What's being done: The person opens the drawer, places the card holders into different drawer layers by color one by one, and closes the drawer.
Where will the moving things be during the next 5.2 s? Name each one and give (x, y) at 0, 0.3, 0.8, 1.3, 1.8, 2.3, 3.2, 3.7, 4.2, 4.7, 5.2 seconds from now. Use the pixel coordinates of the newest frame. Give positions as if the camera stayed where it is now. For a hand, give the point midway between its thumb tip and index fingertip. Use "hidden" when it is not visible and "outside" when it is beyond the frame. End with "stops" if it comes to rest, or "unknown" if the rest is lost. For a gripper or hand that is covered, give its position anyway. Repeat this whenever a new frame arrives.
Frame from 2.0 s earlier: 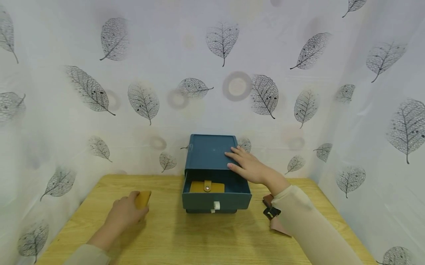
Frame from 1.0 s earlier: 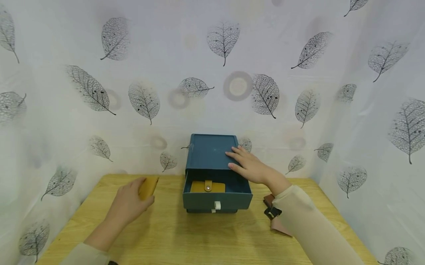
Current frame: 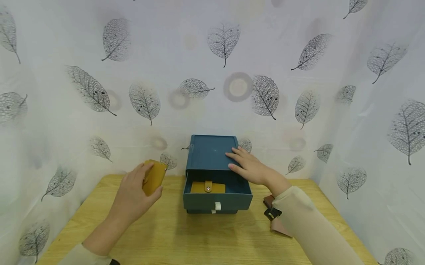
yellow card holder: (155, 177) (159, 174) (170, 167) (181, 165) (189, 166) (198, 167) (212, 169) (215, 172) (217, 175) (217, 185) (217, 185)
left hand: (155, 176) (160, 173) (172, 166) (183, 167) (190, 167) (200, 169) (214, 172) (216, 174) (219, 176) (218, 178) (216, 179)

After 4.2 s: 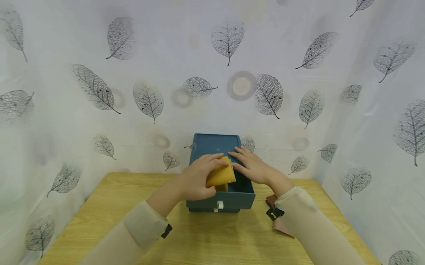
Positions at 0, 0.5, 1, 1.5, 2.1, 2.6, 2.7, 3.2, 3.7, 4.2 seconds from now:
yellow card holder: (220, 174) (219, 183) stops
left hand: (222, 176) (221, 177) (219, 178) (219, 179) (217, 184) (216, 186) (216, 186) (214, 189) (214, 192) (212, 196)

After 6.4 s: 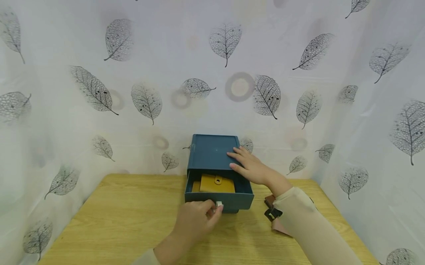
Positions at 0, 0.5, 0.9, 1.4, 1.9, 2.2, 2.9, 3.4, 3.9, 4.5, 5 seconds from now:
blue drawer with white pull tab: (219, 199) (219, 199) (219, 196) (218, 192) (218, 189) (218, 186) (218, 182) (218, 180) stops
left hand: (219, 212) (219, 211) (219, 209) (218, 205) (218, 201) (218, 198) (218, 194) (217, 191) (217, 187) stops

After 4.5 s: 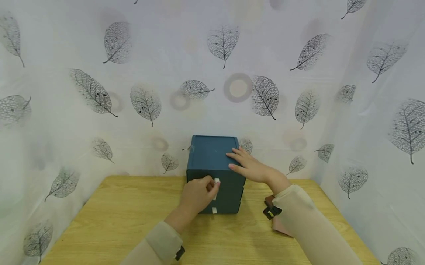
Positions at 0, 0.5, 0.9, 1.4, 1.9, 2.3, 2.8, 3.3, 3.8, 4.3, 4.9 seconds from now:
left hand: (217, 187) (217, 187) (216, 187) (216, 188) (206, 179) (200, 166) (203, 159) (206, 159) stops

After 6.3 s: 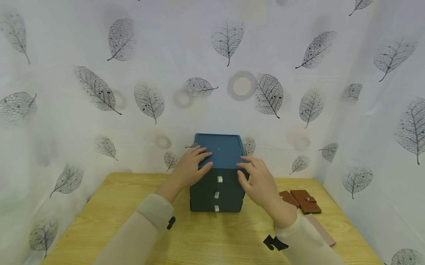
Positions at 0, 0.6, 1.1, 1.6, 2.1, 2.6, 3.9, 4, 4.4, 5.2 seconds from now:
right hand: (237, 169) (235, 181) (231, 190) (223, 200) (219, 202) (217, 200) (216, 200) (216, 200) (216, 201) (217, 207)

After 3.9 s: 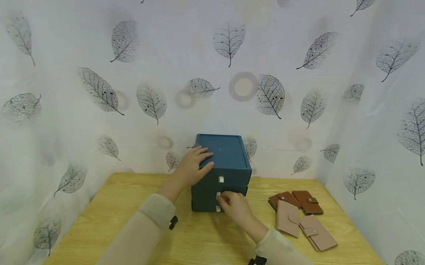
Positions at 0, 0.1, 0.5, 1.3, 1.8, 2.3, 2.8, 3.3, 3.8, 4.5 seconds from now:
blue drawer with white pull tab: (219, 193) (219, 193) (219, 194) (219, 197) (220, 201) (220, 204) (220, 207) (220, 210) (220, 213) (220, 215)
right hand: (217, 200) (217, 200) (217, 201) (218, 207) (219, 211) (219, 216) (220, 220) (220, 224) (219, 228) (219, 232)

